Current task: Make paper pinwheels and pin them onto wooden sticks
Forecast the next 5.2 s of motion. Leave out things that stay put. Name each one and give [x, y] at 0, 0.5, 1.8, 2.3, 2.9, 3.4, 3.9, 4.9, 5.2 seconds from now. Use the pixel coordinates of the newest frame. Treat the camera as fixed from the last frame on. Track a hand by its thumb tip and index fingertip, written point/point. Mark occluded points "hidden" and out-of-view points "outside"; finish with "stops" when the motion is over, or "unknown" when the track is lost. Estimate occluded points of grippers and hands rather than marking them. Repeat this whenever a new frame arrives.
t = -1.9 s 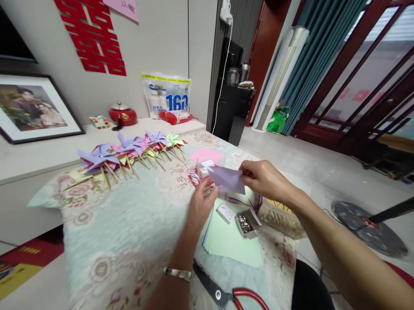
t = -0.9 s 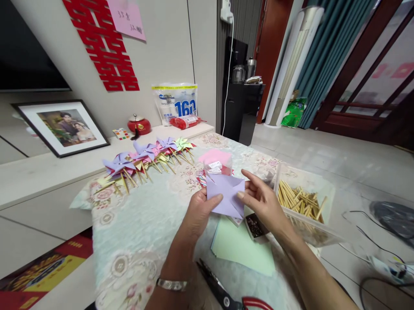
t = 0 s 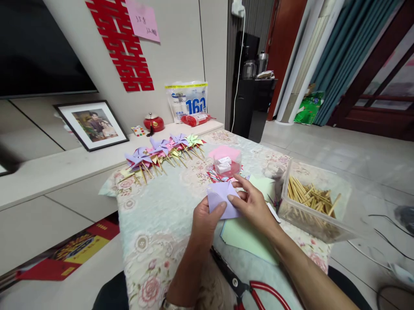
purple square paper: [223, 199] [217, 201] [226, 204] [222, 202] [215, 198] [214, 198] [212, 197] [224, 202] [225, 202]
left hand: [228, 203]/[224, 193] [223, 202]/[221, 194] [226, 207]/[222, 203] [225, 205]/[219, 200] [220, 202]/[215, 197] [219, 202]/[215, 195] [220, 201]/[214, 196] [220, 202]/[217, 200] [220, 203]/[218, 200]
right hand: [230, 196]/[231, 175] [226, 200]/[224, 200] [229, 202]/[228, 198] [227, 200]/[225, 193] [225, 200]/[223, 198] [225, 199]/[223, 199] [223, 204]/[224, 200] [233, 193]/[236, 189] [231, 193]/[235, 192]

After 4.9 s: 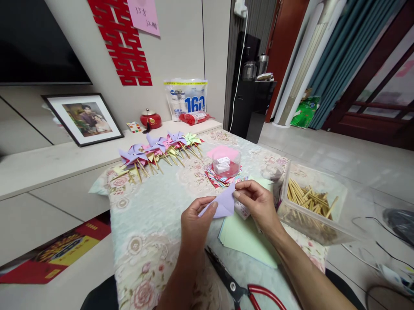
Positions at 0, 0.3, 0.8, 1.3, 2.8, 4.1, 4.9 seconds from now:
purple square paper: [223, 202] [224, 203] [230, 211] [230, 213] [231, 217] [220, 213] [226, 198]
left hand: [219, 203]/[216, 200] [220, 204]/[217, 201] [226, 207]/[224, 208] [228, 209]/[223, 214] [229, 211]/[227, 218] [218, 200]/[221, 202] [229, 214]/[222, 189]
right hand: [233, 193]/[236, 189] [232, 193]/[235, 192] [233, 193]/[239, 199] [231, 197]/[238, 199] [223, 203]/[231, 209] [227, 201]/[224, 203] [232, 193]/[233, 187]

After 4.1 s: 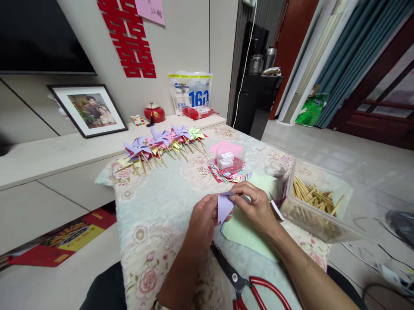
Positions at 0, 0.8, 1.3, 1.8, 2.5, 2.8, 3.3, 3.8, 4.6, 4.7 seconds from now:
purple square paper: [224, 207] [230, 193] [229, 195] [222, 192] [225, 196] [220, 194] [218, 200] [224, 197] stops
left hand: [222, 194]/[224, 196] [232, 208]/[226, 184] [223, 197]/[225, 191] [221, 193]/[221, 190] [225, 198]/[226, 193] [226, 198]/[224, 191] [228, 200]/[224, 194] [224, 197]/[217, 196] [231, 202]/[223, 195] [230, 203]/[224, 196]
right hand: [231, 196]/[228, 197] [237, 187]/[237, 182] [242, 182]/[235, 180] [234, 193]/[235, 179] [239, 187]/[243, 172] [232, 196]/[227, 193] [227, 198]/[225, 198] [233, 194]/[232, 199] [230, 195]/[235, 201] [230, 197]/[232, 200]

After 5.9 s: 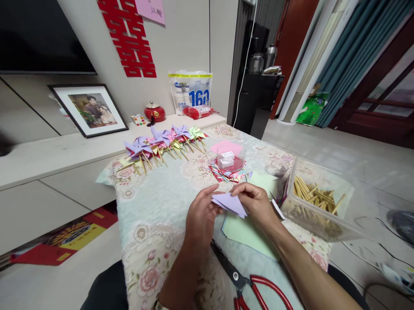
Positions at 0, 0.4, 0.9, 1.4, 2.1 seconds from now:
purple square paper: [230, 203] [226, 202] [205, 235] [189, 259] [195, 277]
left hand: [215, 192]/[218, 187] [226, 198]/[219, 199] [202, 233]/[198, 208] [182, 260]/[181, 240] [200, 280]/[205, 272]
right hand: [234, 196]/[233, 197] [234, 191]/[230, 185] [208, 224]/[206, 225] [192, 245]/[188, 238] [209, 274]/[197, 258]

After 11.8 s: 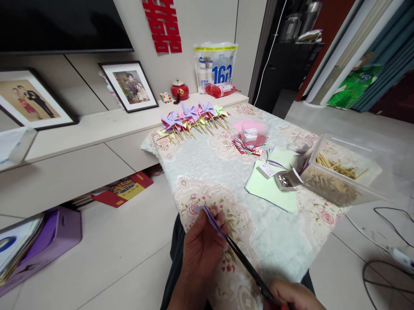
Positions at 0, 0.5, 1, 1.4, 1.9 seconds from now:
purple square paper: [214, 222] [220, 222] [227, 219] [247, 243] [246, 244]
red-handled scissors: hidden hidden [284, 241] [273, 217] [267, 220]
left hand: [208, 207]/[209, 212] [217, 215]/[215, 213] [231, 217]/[228, 216] [239, 245]/[256, 240] unknown

